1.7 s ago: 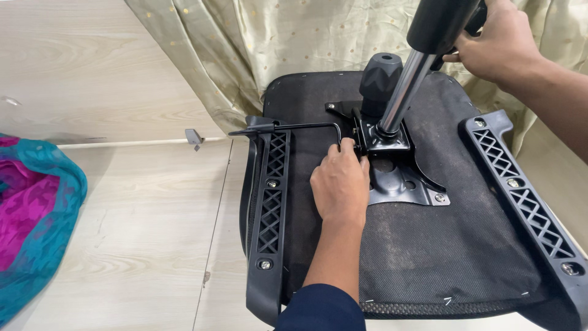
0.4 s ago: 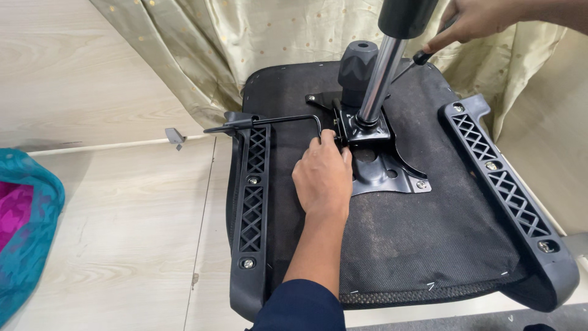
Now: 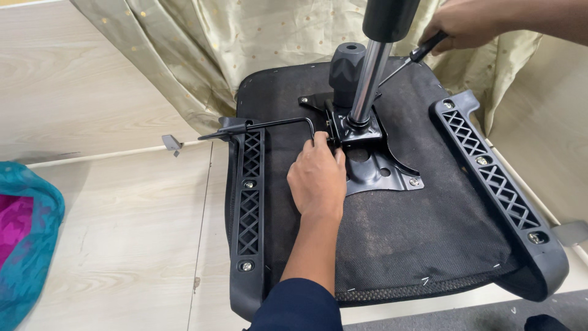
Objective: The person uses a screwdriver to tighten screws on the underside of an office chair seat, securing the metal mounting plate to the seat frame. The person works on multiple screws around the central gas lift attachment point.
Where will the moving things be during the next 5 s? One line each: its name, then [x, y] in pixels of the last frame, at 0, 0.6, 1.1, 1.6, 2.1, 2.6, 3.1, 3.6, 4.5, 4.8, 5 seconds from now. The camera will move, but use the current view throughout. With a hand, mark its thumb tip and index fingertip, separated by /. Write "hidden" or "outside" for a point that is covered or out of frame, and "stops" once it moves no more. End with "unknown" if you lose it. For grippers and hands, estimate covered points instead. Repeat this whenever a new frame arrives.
black-handled screwdriver: [417, 54] hidden hidden hidden hidden [411, 69] [420, 85] [458, 111] [363, 135] [360, 142] [358, 143]
left hand: [339, 149]/[323, 139] [339, 148]/[323, 140] [339, 149]/[324, 143] [339, 152]/[324, 145] [340, 150]/[322, 141] [340, 150]/[318, 140] [327, 203]/[304, 179] [324, 205]/[318, 197] [330, 203]/[318, 190] [330, 195]/[313, 179] [330, 196]/[320, 184]
right hand: [433, 57]/[428, 51] [416, 45]/[413, 41] [397, 32]/[399, 30] [399, 36]/[404, 31] [410, 38]/[418, 29] [413, 71]/[424, 63] [433, 89]/[430, 78] [481, 106]/[492, 105] [348, 128]/[356, 90] [346, 132]/[355, 99] [358, 131]/[364, 99]

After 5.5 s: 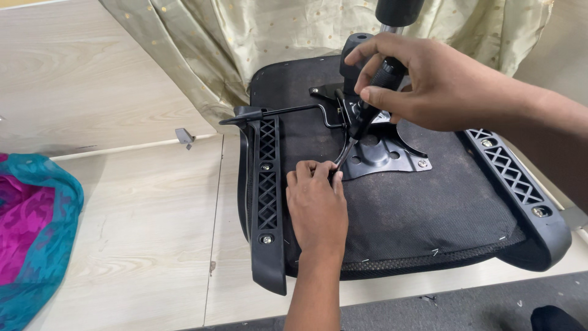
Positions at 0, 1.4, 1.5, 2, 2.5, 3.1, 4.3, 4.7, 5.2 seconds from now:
black-handled screwdriver: [366, 116] [359, 108] [356, 110] [349, 117] stops
right hand: [364, 97]/[354, 63] [364, 89]/[344, 35] [361, 93]/[341, 46] [349, 99]/[333, 64] [360, 97]/[338, 54] [342, 96]/[327, 58] [355, 94]/[336, 58] [351, 100]/[338, 68] [360, 95]/[338, 62]

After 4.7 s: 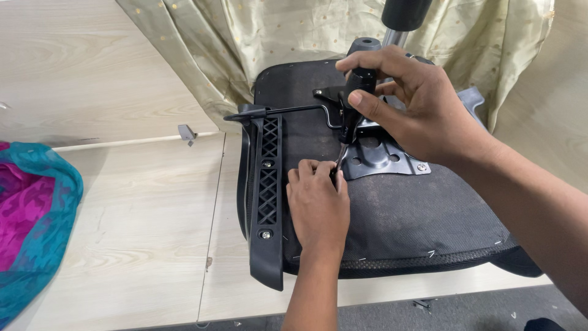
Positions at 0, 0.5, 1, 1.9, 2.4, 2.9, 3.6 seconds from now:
right hand: [353, 100]/[341, 69] [362, 95]/[342, 63] [352, 99]/[339, 65] [369, 101]/[352, 61] [369, 104]/[354, 64] [373, 111]/[362, 68] [351, 103]/[343, 62]

